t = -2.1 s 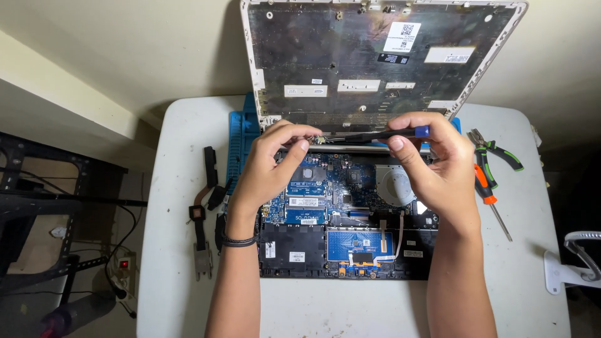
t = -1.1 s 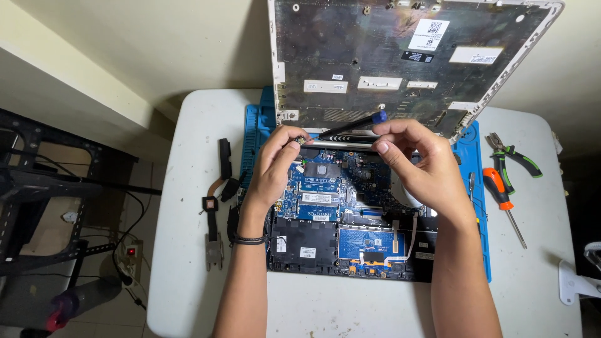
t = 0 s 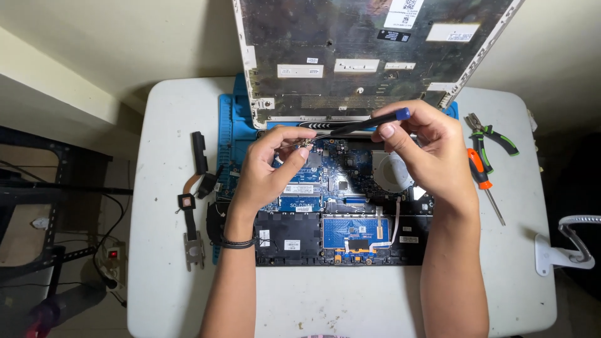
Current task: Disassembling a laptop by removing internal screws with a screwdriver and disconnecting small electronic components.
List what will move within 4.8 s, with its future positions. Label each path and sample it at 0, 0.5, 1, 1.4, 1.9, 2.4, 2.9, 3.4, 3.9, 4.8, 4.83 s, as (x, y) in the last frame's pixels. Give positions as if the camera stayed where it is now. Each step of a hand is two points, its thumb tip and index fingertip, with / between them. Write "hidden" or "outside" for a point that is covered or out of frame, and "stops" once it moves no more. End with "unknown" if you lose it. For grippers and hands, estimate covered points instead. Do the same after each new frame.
black precision screwdriver with blue cap: (349, 128) (337, 128) (327, 125) (323, 122) (310, 115) (343, 138) (341, 136) (368, 143) (388, 155) (371, 173) (371, 173)
left hand: (307, 150)/(315, 133) (292, 145)/(297, 137) (287, 144)/(290, 130) (282, 143)/(287, 132) (272, 143)/(275, 131) (299, 152)/(301, 143) (306, 156)/(311, 146) (329, 167)/(333, 156) (356, 181)/(364, 177) (351, 192)/(345, 197) (350, 193)/(344, 197)
right hand: (381, 125)/(375, 114) (378, 131)/(380, 126) (387, 145)/(377, 144) (374, 155)/(363, 152) (371, 156)/(360, 152) (364, 142)/(361, 117) (355, 136)/(352, 130) (377, 135)/(384, 120) (399, 151)/(396, 131) (370, 173)/(367, 165) (369, 173)/(367, 165)

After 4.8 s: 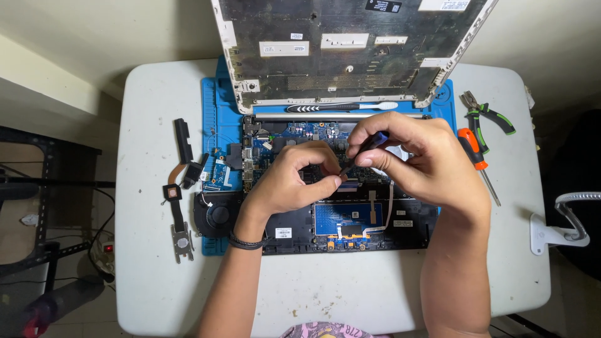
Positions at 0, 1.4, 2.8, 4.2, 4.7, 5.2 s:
black precision screwdriver with blue cap: (361, 155) (345, 150) (341, 146) (359, 134) (406, 106) (396, 100)
left hand: (340, 177)/(334, 182) (334, 167)/(344, 161) (336, 164)/(340, 154) (318, 149)/(333, 128) (331, 163)/(334, 152) (321, 138)/(318, 130)
right hand: (358, 155)/(356, 146) (334, 160)/(322, 131) (349, 141)/(328, 111) (367, 118)/(361, 84) (460, 72)/(459, 40) (436, 75)/(439, 45)

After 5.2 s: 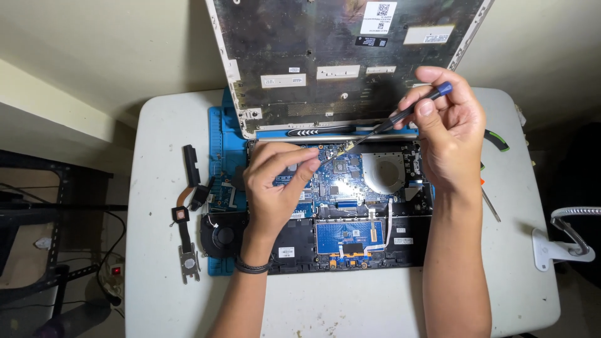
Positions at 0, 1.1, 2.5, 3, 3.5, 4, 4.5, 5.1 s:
black precision screwdriver with blue cap: (385, 125) (350, 135) (239, 125) (241, 124) (238, 123) (234, 123) stops
left hand: (318, 161)/(315, 154) (257, 149)/(271, 143) (236, 142)/(249, 133) (241, 141)/(250, 130) (239, 140)/(249, 129) (235, 142)/(247, 131) stops
right hand: (420, 102)/(422, 75) (371, 120)/(373, 99) (279, 163)/(276, 154) (274, 161)/(273, 154) (269, 159)/(273, 158) (271, 161)/(274, 160) (274, 164)/(271, 158) (266, 159)/(267, 158)

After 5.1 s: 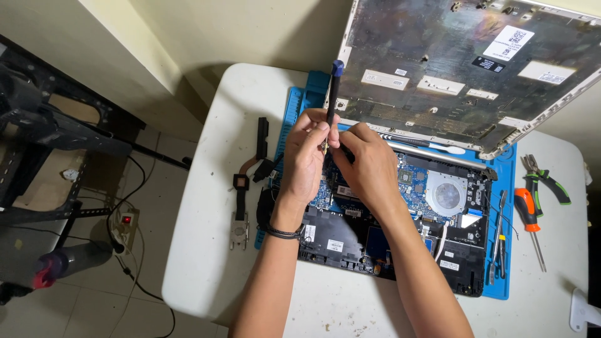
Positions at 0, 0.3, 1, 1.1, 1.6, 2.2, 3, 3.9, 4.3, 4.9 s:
right hand: (336, 149)/(338, 149) (346, 140)/(341, 140) (343, 148)/(339, 140) (342, 154)/(341, 140) (345, 151)/(344, 148) (344, 154)/(345, 155) (357, 157)/(348, 152) (339, 155)/(344, 156) (345, 154)/(350, 160) (344, 154)/(350, 156)

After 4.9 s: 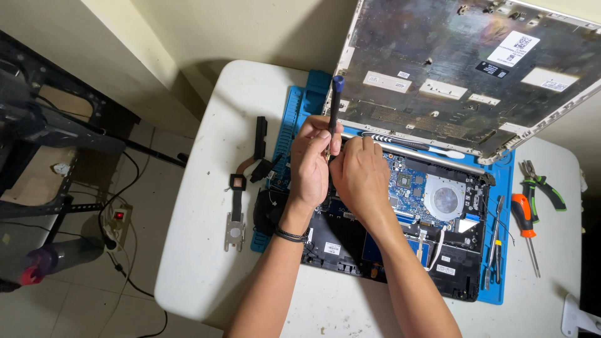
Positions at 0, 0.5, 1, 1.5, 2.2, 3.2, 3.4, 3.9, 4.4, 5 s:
black precision screwdriver with blue cap: (333, 116) (339, 116) (338, 116) (331, 114) (386, 141) (375, 142) (373, 144) (359, 149) (354, 155) (348, 134)
left hand: (329, 133)/(341, 127) (336, 134)/(347, 127) (335, 134)/(345, 127) (327, 128)/(338, 124) (368, 169)/(371, 151) (352, 163)/(360, 148) (351, 164)/(359, 149) (342, 158)/(357, 153) (349, 165)/(346, 165) (346, 151)/(344, 151)
right hand: (344, 156)/(350, 158) (342, 157)/(350, 160) (341, 157)/(351, 161) (362, 142)/(361, 149) (367, 148)/(373, 132) (367, 141)/(365, 135) (365, 142)/(363, 138) (359, 151)/(350, 151) (349, 162)/(343, 170) (354, 133)/(336, 105)

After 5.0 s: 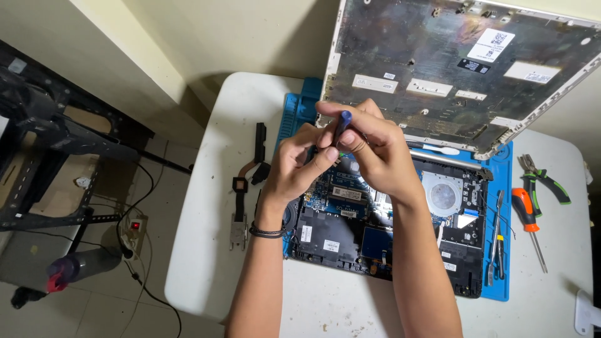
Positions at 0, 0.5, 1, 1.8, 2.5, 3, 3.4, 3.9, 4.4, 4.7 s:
black precision screwdriver with blue cap: (337, 134) (339, 126) (352, 126) (343, 122) (351, 129) (414, 112) (413, 113) (390, 119) (387, 121) (386, 123)
left hand: (337, 151)/(336, 151) (345, 146)/(332, 145) (345, 148)/(340, 145) (343, 144)/(337, 137) (336, 139)/(339, 117) (348, 168)/(353, 155) (343, 164)/(343, 154) (356, 154)/(355, 148) (359, 158)/(357, 149) (348, 148)/(351, 144)
right hand: (340, 132)/(323, 107) (328, 135)/(345, 113) (334, 131)/(336, 101) (339, 125)/(348, 83) (356, 116)/(363, 81) (450, 89)/(466, 63) (452, 93)/(469, 66) (408, 104)/(419, 78) (405, 106)/(415, 80) (408, 105)/(420, 80)

